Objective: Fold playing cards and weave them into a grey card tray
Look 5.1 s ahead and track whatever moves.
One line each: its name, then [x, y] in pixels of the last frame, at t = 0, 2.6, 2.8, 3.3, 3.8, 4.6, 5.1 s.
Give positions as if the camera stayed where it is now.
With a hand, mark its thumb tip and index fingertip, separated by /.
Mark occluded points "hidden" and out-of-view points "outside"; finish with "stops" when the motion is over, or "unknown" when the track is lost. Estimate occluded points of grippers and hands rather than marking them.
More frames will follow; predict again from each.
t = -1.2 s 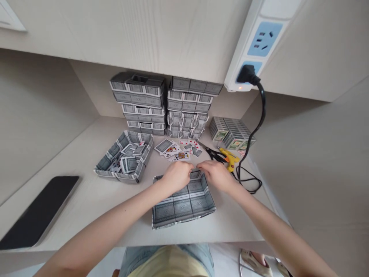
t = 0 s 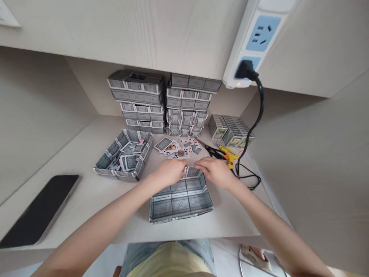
grey woven playing-card tray: [181, 195] [191, 190] [192, 185] [184, 187] [186, 189] [187, 191] [187, 193]
folded grey playing card: hidden hidden hidden hidden hidden [121, 154] [131, 144]
left hand: [185, 174]/[184, 170] [172, 155]/[177, 155] [172, 155]/[176, 157] [168, 154]/[170, 153] [170, 155]/[175, 157] unknown

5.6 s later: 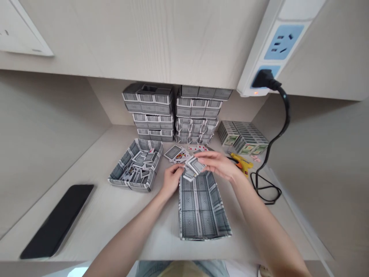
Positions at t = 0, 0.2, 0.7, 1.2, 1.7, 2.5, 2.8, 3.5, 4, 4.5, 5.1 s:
folded grey playing card: [196, 165] [197, 180] [196, 181] [194, 157] [197, 150] [191, 165] [190, 166] [188, 167] stops
folded grey playing card: [190, 173] [192, 193] [200, 188] stops
right hand: [202, 162]/[196, 156] [205, 179]/[198, 174] [201, 176]/[202, 175] [204, 154]/[205, 156] [197, 153]/[199, 152] [194, 172]/[190, 173] [195, 170]/[190, 171] [193, 168]/[188, 168] [190, 169]/[187, 171] [191, 169]/[189, 171] [194, 170]/[186, 173]

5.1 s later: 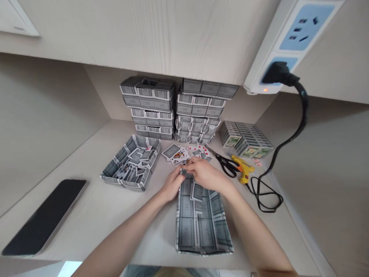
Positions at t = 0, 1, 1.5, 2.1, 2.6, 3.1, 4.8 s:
left hand: [184, 176]/[190, 172] [185, 176]/[191, 167] [185, 177]/[190, 166] [184, 177]/[190, 166] [184, 178]/[191, 167] [185, 178]/[193, 166] [190, 178]/[198, 174]
right hand: [191, 171]/[183, 174] [190, 172]/[191, 172] [188, 169]/[187, 172] [189, 171]/[187, 173] [191, 171]/[191, 174] [193, 174]/[193, 175] unknown

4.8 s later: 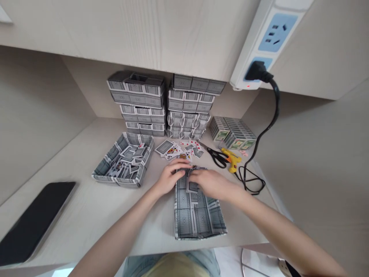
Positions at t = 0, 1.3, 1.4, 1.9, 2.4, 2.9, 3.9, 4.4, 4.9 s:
folded grey playing card: hidden [204, 151] [202, 152] [205, 159] [203, 159] [203, 160] [199, 163] [197, 164] [197, 165]
left hand: [185, 171]/[192, 166] [176, 169]/[186, 166] [176, 168]/[186, 166] [176, 168]/[186, 165] [180, 163]/[185, 157] [194, 165]/[194, 165] [193, 167]/[195, 166] [187, 168]/[192, 165] [190, 169]/[191, 166]

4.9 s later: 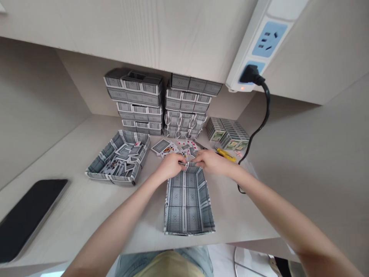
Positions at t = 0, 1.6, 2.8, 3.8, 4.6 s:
left hand: [185, 168]/[187, 165] [186, 168]/[188, 165] [189, 170]/[187, 168] [174, 158]/[182, 163] [179, 172]/[182, 165]

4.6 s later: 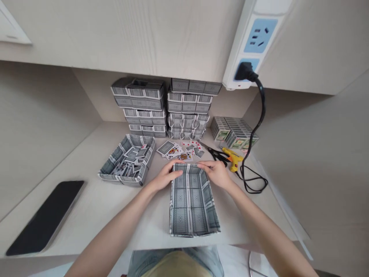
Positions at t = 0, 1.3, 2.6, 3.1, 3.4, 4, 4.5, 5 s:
grey woven playing-card tray: [193, 200] [169, 210] [194, 198] [199, 204] [205, 188] stops
folded grey playing card: hidden hidden [200, 149] [216, 156] [220, 154] [200, 150] [196, 155] [195, 160]
left hand: [182, 172]/[186, 164] [175, 169]/[182, 163] [173, 170]/[176, 165] [173, 176]/[178, 168] [178, 185]/[180, 168] [180, 176]/[184, 162] [182, 169]/[186, 166] [180, 168]/[184, 165]
right hand: [200, 166]/[196, 165] [143, 144]/[142, 146] [201, 145]/[204, 145] [214, 150]/[218, 153] [215, 147]/[218, 148] [199, 154]/[197, 145] [194, 150]/[191, 145] [194, 161]/[191, 159]

